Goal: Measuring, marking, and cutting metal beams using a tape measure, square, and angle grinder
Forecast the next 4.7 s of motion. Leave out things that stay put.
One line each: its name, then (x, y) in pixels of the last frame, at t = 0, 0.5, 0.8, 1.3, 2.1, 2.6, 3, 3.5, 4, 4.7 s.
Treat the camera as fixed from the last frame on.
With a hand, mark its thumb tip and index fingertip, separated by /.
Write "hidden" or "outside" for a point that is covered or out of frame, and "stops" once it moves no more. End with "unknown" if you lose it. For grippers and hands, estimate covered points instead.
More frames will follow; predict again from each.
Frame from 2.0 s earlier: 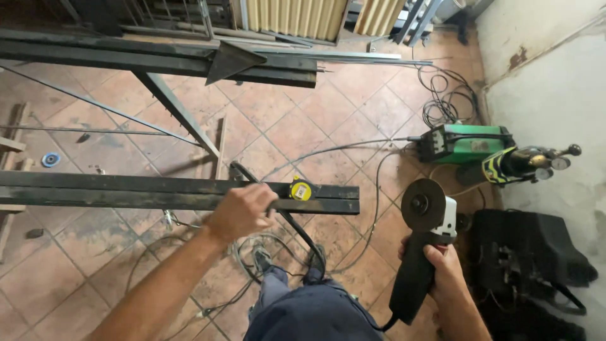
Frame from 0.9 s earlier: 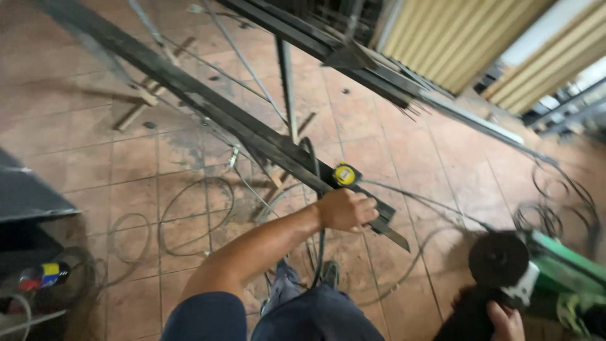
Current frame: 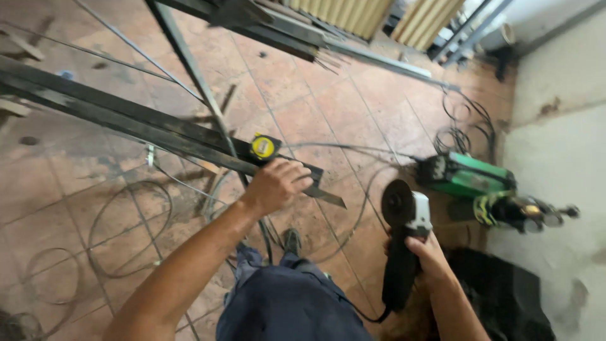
angle grinder: (405, 239) (416, 242) (418, 248) (418, 253) (412, 250) (417, 249) (416, 251) (414, 248) stops
long steel bar with mitred end: (170, 140) (200, 150) (205, 152) (224, 152) (230, 154) stops
left hand: (302, 186)/(310, 179) (314, 195)/(308, 180) (321, 199)/(303, 182) (322, 201)/(306, 182) stops
right hand: (406, 240)/(397, 229) (419, 222)/(412, 226) (402, 222)/(396, 216) (393, 219)/(393, 209) (386, 220)/(386, 209) (397, 218)/(397, 209) (394, 223)/(393, 214) (392, 220)/(396, 209) (397, 223)/(394, 217) (389, 221)/(390, 212)

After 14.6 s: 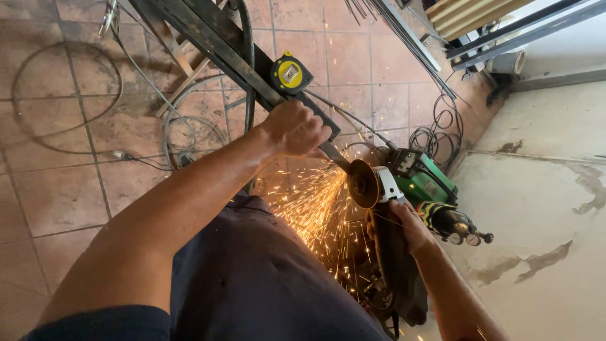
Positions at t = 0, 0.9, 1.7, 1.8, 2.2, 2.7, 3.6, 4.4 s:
angle grinder: (388, 229) (388, 236) (382, 217) (370, 220) (366, 206) (376, 204) (376, 215) (385, 224)
long steel bar with mitred end: (246, 73) (242, 70) (215, 46) (214, 45) (216, 46) (209, 46) (213, 46) outside
left hand: (325, 161)/(311, 135) (323, 162)/(312, 135) (333, 150)/(310, 136) (331, 150)/(308, 137) (331, 149)/(311, 138) (331, 150)/(310, 138) (326, 161)/(316, 141) (323, 140)/(322, 135)
right hand: (375, 201)/(373, 191) (381, 212)/(375, 215) (364, 238)/(403, 211) (354, 237)/(390, 211) (351, 226)/(384, 195) (362, 223)/(396, 191) (359, 224)/(390, 194) (387, 221)/(395, 202)

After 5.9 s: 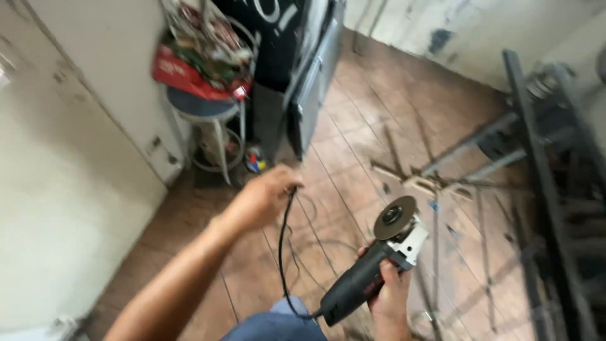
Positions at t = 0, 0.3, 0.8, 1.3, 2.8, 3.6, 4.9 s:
angle grinder: (375, 263) (321, 156) (216, 102) (213, 61) hidden hidden hidden
left hand: (290, 194)/(304, 186) (302, 172)/(309, 164) (226, 123)/(214, 125) (221, 73)/(209, 77) (464, 291)/(455, 299) outside outside
right hand: (381, 260)/(385, 240) (326, 160)/(319, 151) (249, 86)/(246, 88) (231, 27)/(243, 8) (464, 294)/(473, 289) outside unknown

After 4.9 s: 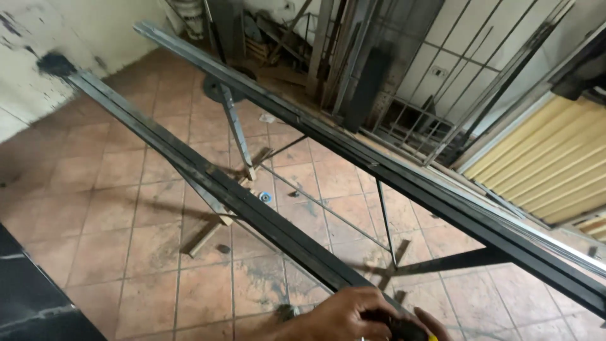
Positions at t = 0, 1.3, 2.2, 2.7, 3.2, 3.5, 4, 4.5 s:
yellow and black tape measure: (412, 332) (523, 263) (520, 235) (438, 185) (256, 111) (197, 71) (126, 8) outside
left hand: (392, 332)/(403, 316) (451, 251)/(443, 254) (472, 233)/(463, 235) (421, 191)/(411, 192) (294, 121)/(292, 125) (248, 87)/(248, 91) (186, 48)/(186, 54) (123, 13)/(130, 19)

